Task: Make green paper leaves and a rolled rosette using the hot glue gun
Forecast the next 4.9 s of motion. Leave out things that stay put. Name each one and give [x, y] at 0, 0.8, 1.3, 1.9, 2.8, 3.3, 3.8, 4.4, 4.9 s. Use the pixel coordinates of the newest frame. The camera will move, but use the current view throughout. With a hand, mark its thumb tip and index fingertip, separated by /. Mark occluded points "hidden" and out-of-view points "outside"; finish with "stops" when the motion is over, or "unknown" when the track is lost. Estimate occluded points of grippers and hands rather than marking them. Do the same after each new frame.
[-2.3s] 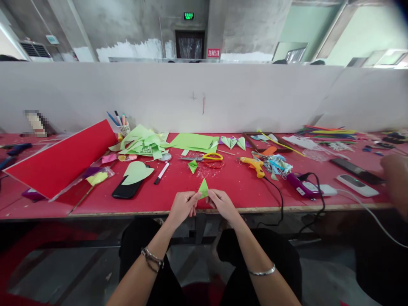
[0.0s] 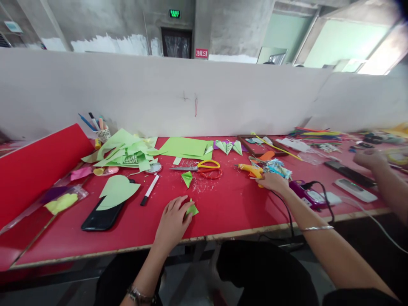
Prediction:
thin wooden stick: [256, 178] [247, 173] [248, 175] [232, 205] [194, 213] hidden hidden hidden hidden
yellow hot glue gun: [252, 170] [248, 159] [250, 162] [253, 167] stops
left hand: [189, 213]/[194, 204] [190, 213]/[194, 205] [191, 214]/[193, 205] [187, 212]/[191, 211] [191, 221]/[191, 215] [190, 218]/[189, 220] [189, 216]/[188, 217] stops
right hand: [256, 179]/[263, 182] [259, 171]/[256, 165] [255, 173]/[256, 165] [238, 203]/[228, 189] [194, 220]/[191, 218] [194, 217]/[192, 215] [192, 214]/[192, 215] stops

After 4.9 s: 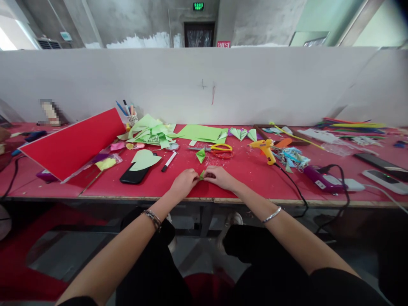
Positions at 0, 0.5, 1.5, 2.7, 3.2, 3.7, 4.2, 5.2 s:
folded green paper leaf: [201, 176] [201, 175] [200, 176] [200, 174] [204, 173] [197, 168] [202, 174] [193, 167]
left hand: [199, 180]/[198, 181] [199, 178]/[199, 180] [200, 175]/[198, 176] [199, 174]/[197, 177] [200, 174]/[197, 175] [195, 167]/[193, 177] [201, 175]/[199, 178] [194, 165]/[186, 173]
right hand: [203, 179]/[202, 180] [204, 178]/[202, 178] [203, 177]/[203, 177] [205, 172]/[205, 174] [206, 173]/[210, 177] [204, 166]/[202, 169] [205, 174]/[210, 181] [200, 162]/[200, 163]

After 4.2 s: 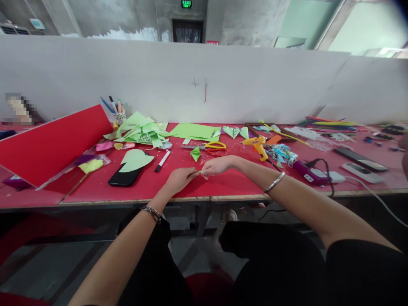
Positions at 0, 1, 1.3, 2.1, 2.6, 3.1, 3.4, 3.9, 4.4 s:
folded green paper leaf: [198, 173] [189, 166] [189, 166] [196, 171] [201, 167] [175, 155] [179, 154] [185, 151] [185, 151]
thin wooden stick: [201, 172] hidden hidden hidden hidden [219, 174] [221, 173] [213, 168] [213, 168]
left hand: [198, 174]/[195, 177] [190, 163]/[182, 172] [191, 163]/[182, 173] [198, 172]/[195, 179] [206, 170]/[201, 175] [177, 151]/[176, 146] [193, 151]/[192, 142] [204, 159]/[203, 152] unknown
right hand: [202, 173]/[207, 179] [196, 160]/[196, 161] [196, 160]/[194, 159] [204, 166]/[203, 168] [208, 171]/[204, 163] [231, 174]/[225, 169] stops

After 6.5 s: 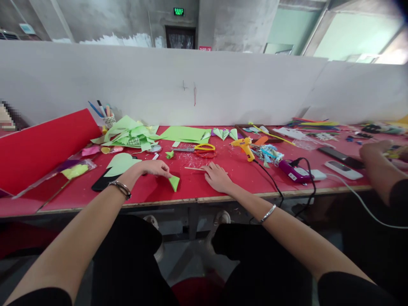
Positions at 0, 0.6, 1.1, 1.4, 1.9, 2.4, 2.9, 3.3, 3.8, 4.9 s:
folded green paper leaf: [170, 155] [170, 155] [170, 155] [170, 155] [175, 158] [176, 162] stops
folded green paper leaf: [174, 182] [177, 163] [179, 176] [179, 176] [179, 176] [179, 176] [187, 179] [188, 179] [187, 179] [184, 180]
thin wooden stick: [198, 169] [198, 169] [198, 169] [198, 169] [198, 169] [200, 173] [206, 159] [188, 179] [187, 184] hidden
left hand: [173, 176]/[165, 178] [172, 162]/[173, 162] [173, 179]/[173, 179] [165, 157]/[170, 155] [171, 160]/[176, 157] [172, 163]/[173, 158] [183, 179]/[183, 179] [182, 182]/[179, 169] [183, 188]/[185, 185] [181, 184]/[180, 186]
right hand: [205, 174]/[202, 169] [206, 174]/[202, 169] [206, 174]/[202, 169] [206, 174]/[202, 169] [206, 175]/[202, 169] [206, 174]/[204, 168] [212, 167]/[210, 160] [195, 180]/[189, 179] [190, 184]/[186, 184] [186, 181]/[185, 183]

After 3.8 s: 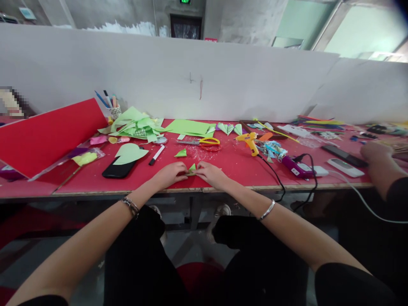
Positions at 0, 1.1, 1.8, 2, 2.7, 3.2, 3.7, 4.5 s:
left hand: [188, 177]/[190, 175] [187, 174]/[186, 176] [189, 173]/[187, 174] [188, 171]/[186, 172] [187, 170]/[186, 171] [188, 170]/[187, 168] [185, 168]/[183, 167] [181, 161]/[179, 163]
right hand: [195, 175]/[191, 174] [192, 172]/[190, 173] [192, 170]/[191, 171] [193, 172]/[191, 171] [193, 170]/[191, 170] [193, 167]/[191, 168] [193, 167]/[192, 167] [192, 162]/[192, 163]

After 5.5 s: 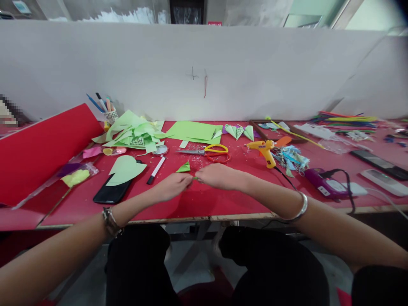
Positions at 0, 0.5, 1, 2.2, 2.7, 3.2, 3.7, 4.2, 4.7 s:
folded green paper leaf: [194, 178] [197, 187] [199, 191] [197, 198] [176, 187] [184, 189] [199, 183] [204, 180] [205, 179]
thin wooden stick: hidden hidden hidden [227, 190] [208, 170] [195, 176] stops
left hand: [193, 177]/[187, 187] [196, 190]/[184, 199] [195, 192]/[188, 197] [200, 196]/[185, 207] [172, 192]/[168, 199] [183, 191]/[178, 199] [193, 180]/[191, 182] [203, 174]/[202, 165] [207, 177]/[205, 176]
right hand: [201, 178]/[202, 182] [203, 188]/[206, 191] [205, 194]/[209, 201] [206, 194]/[203, 194] [221, 164]/[221, 167] [189, 167]/[183, 153] [198, 187]/[191, 181] [206, 182]/[201, 177] [206, 180]/[204, 175]

